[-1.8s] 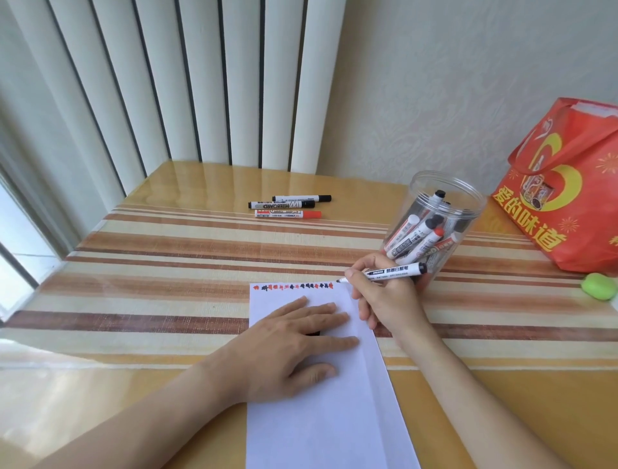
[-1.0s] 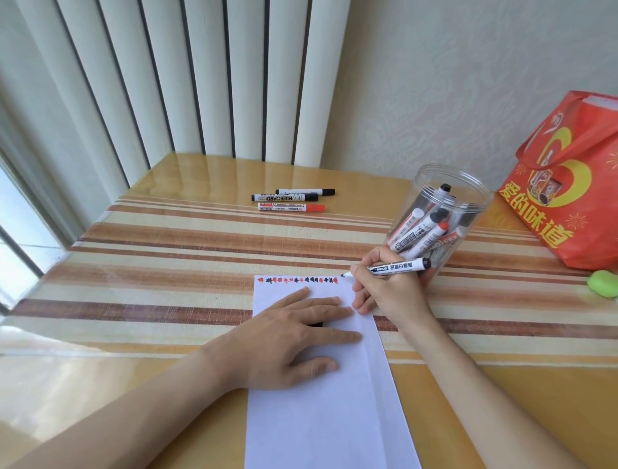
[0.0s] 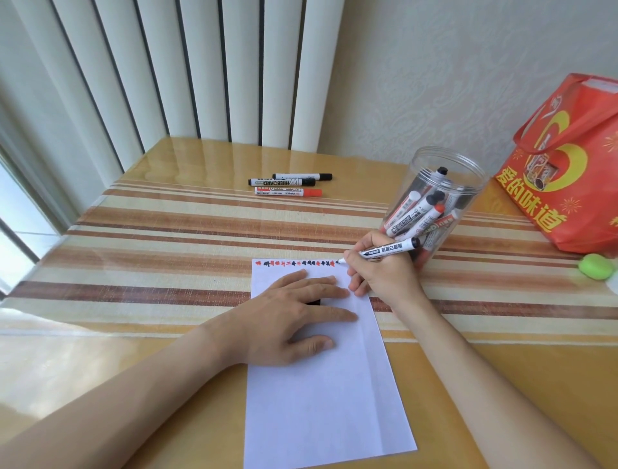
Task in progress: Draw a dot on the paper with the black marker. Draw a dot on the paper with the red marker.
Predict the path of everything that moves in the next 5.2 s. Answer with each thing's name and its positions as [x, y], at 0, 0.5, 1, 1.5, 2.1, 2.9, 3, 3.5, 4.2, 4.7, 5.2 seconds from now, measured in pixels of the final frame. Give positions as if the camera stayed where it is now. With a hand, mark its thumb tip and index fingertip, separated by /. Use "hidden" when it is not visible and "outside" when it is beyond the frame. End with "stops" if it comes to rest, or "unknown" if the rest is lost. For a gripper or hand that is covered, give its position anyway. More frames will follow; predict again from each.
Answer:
white marker with black ends: [381, 251] [384, 251] [385, 251] [391, 252] [379, 266] [341, 276] [340, 276] [336, 283] [461, 146] hidden hidden
black marker cap: [314, 303] [314, 303] [315, 303] [313, 300] [298, 271] [298, 277] [297, 276] [297, 282] [431, 168] hidden hidden
left hand: [330, 334]/[354, 309] [331, 334]/[355, 309] [331, 335]/[354, 309] [332, 334]/[357, 302] [294, 276]/[303, 270] [287, 279]/[308, 269] [286, 277]/[307, 271] [285, 283]/[307, 280] [323, 327]/[340, 314] [318, 323]/[340, 315] [321, 334]/[344, 310]
right hand: [349, 254]/[357, 258] [351, 255]/[359, 258] [351, 255]/[358, 258] [358, 254]/[364, 258] [338, 263]/[345, 269] [339, 277]/[344, 270] [338, 286]/[341, 273] [330, 290]/[339, 288] [469, 121]/[469, 126] [428, 142]/[439, 143] [309, 190]/[303, 185]

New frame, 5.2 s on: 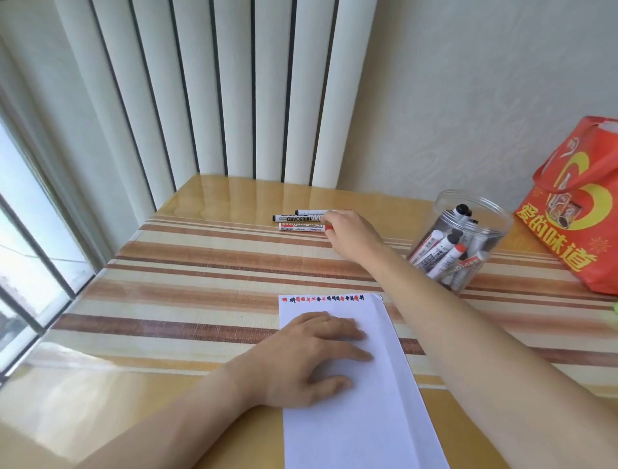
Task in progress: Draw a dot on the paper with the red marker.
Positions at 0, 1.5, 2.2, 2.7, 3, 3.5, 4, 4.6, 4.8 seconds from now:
white marker with red ends: [307, 227] [353, 319] [356, 326] [396, 293] [402, 284] [404, 296] [410, 297] stops
red marker cap: [328, 227] [336, 318] [336, 323] [333, 326] [337, 356] [336, 365] stops
left hand: [347, 376]/[370, 352] [336, 310]/[332, 320] [330, 310]/[328, 326] [331, 334]/[336, 327] [349, 370]/[370, 340] [349, 372]/[379, 345] stops
right hand: [331, 227]/[325, 222] [350, 321]/[348, 314] [337, 327]/[344, 328] [392, 290]/[378, 272] [388, 291]/[374, 270] [369, 290]/[374, 290] [381, 300]/[393, 303] stops

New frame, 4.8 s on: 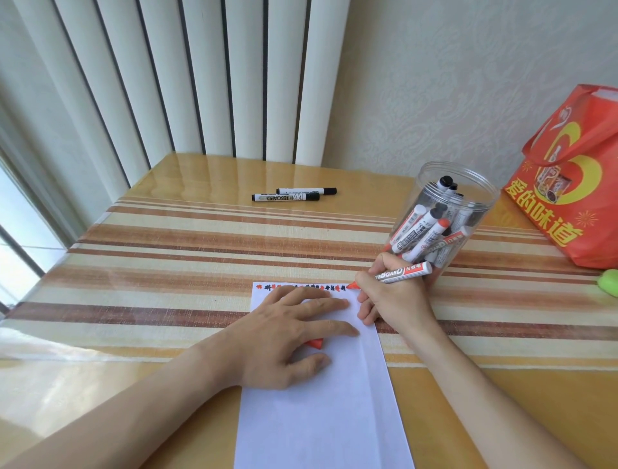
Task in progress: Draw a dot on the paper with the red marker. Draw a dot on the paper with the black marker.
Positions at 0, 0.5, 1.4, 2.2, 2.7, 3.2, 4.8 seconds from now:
white marker with red ends: [393, 276] [393, 275] [413, 280] [335, 294] [337, 299] [342, 291] hidden
red marker cap: [315, 343] [315, 343] [308, 330] [292, 296] [306, 298] [304, 291] hidden
left hand: [324, 354]/[355, 326] [324, 354]/[356, 326] [311, 336]/[320, 328] [307, 299]/[302, 289] [307, 298]/[297, 307] [316, 294]/[306, 299] unknown
right hand: [362, 280]/[374, 282] [363, 278]/[374, 281] [372, 273]/[384, 278] [357, 276]/[320, 285] [337, 308]/[334, 296] [338, 291]/[339, 284] unknown

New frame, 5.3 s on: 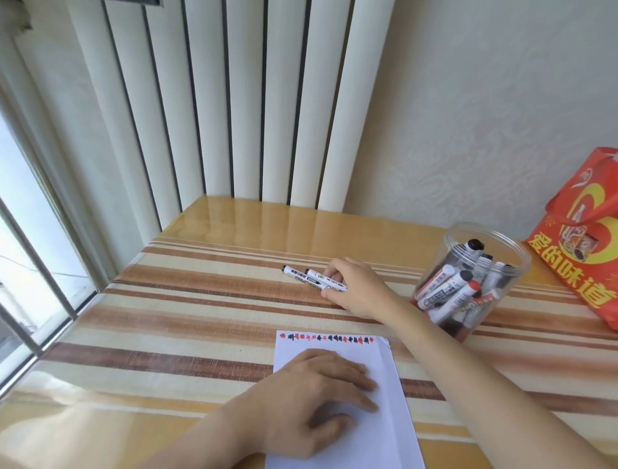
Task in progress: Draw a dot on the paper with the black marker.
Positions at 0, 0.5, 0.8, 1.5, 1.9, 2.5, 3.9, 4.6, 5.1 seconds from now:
white marker with black ends: [331, 282] [361, 294] [375, 331] [352, 367] [408, 340] [426, 337] [422, 342] [422, 340] [441, 349]
black-ended marker labelled WHITEBOARD: [311, 280] [325, 304] stops
black marker cap: hidden hidden [335, 349] [343, 362] [345, 397] [338, 430] [338, 428] [338, 427] [326, 420]
left hand: [345, 415]/[375, 400] [348, 414]/[375, 401] [351, 365]/[340, 355] [340, 354]/[329, 367] [344, 392]/[343, 394] [369, 450]/[392, 398] [369, 453]/[391, 399] [368, 454]/[390, 399] [329, 427]/[344, 397]
right hand: [323, 292]/[327, 279] [346, 293]/[363, 315] [373, 315]/[368, 325] [348, 365]/[357, 368] [398, 330]/[397, 310] [394, 330]/[391, 327] [385, 339]/[396, 345] [385, 335]/[396, 342] [392, 334]/[402, 338]

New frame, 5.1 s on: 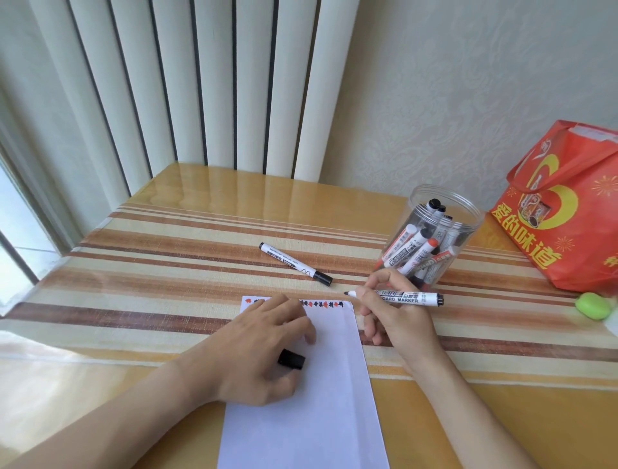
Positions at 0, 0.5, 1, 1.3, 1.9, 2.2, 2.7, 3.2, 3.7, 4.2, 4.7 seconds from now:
white marker with black ends: [398, 297] [352, 302] [334, 306] [331, 311] [329, 313] [388, 242] hidden hidden hidden hidden hidden
black-ended marker labelled WHITEBOARD: [295, 264] [295, 264] [295, 264] [295, 264] [295, 264] [295, 264] [295, 264] [295, 264] [307, 239] [326, 289] [314, 309]
black marker cap: [291, 360] [293, 309] [289, 305] [292, 304] [295, 304] [336, 247] hidden hidden hidden hidden hidden
black marker cap: [323, 278] [323, 278] [323, 278] [323, 278] [323, 278] [323, 278] [323, 278] [323, 278] [306, 288] [287, 298] [291, 301]
left hand: [296, 371]/[311, 346] [293, 314]/[297, 304] [294, 311]/[294, 299] [296, 305]/[295, 305] [297, 305]/[287, 314] [304, 309]/[306, 288] [313, 374]/[335, 359] [319, 388]/[350, 355] [308, 328]/[321, 317] [292, 295]/[281, 307] [296, 300]/[285, 314]
right hand: [358, 290]/[367, 293] [337, 302]/[330, 299] [326, 312]/[322, 302] [331, 318]/[323, 303] [321, 316]/[321, 307] [401, 236]/[407, 234] [429, 184]/[422, 212] [369, 213]/[363, 216] [310, 257]/[318, 266] [328, 284]/[337, 284] [304, 308]/[308, 306]

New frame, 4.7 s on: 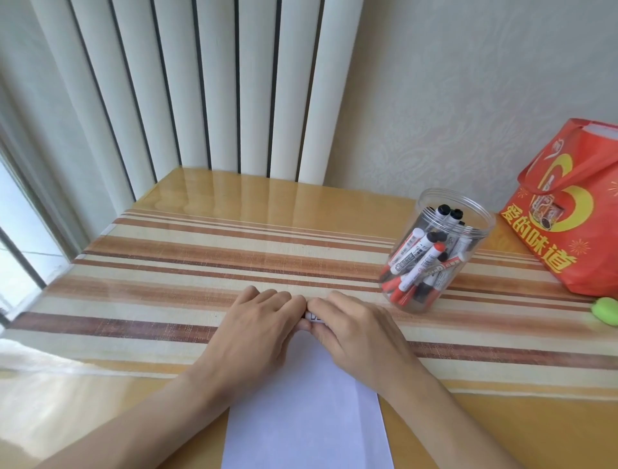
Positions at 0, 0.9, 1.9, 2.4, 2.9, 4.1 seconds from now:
black-ended marker labelled WHITEBOARD: [319, 318] [310, 322] [321, 332] [301, 356] [278, 382] [346, 276]
white sheet of paper: [305, 402] [305, 402] [305, 402] [305, 402] [305, 402] [341, 377]
black marker cap: [295, 309] [301, 315] [272, 298] [258, 289] [247, 291] [252, 302]
left hand: [301, 308]/[289, 323] [297, 312]/[282, 327] [294, 320]/[273, 331] [258, 288]/[251, 302] [255, 288]/[242, 301] [288, 333]/[280, 299]
right hand: [309, 317]/[313, 315] [298, 324]/[319, 326] [295, 314]/[309, 324] [343, 295]/[321, 264] [268, 403]/[273, 344] [322, 278]/[317, 278]

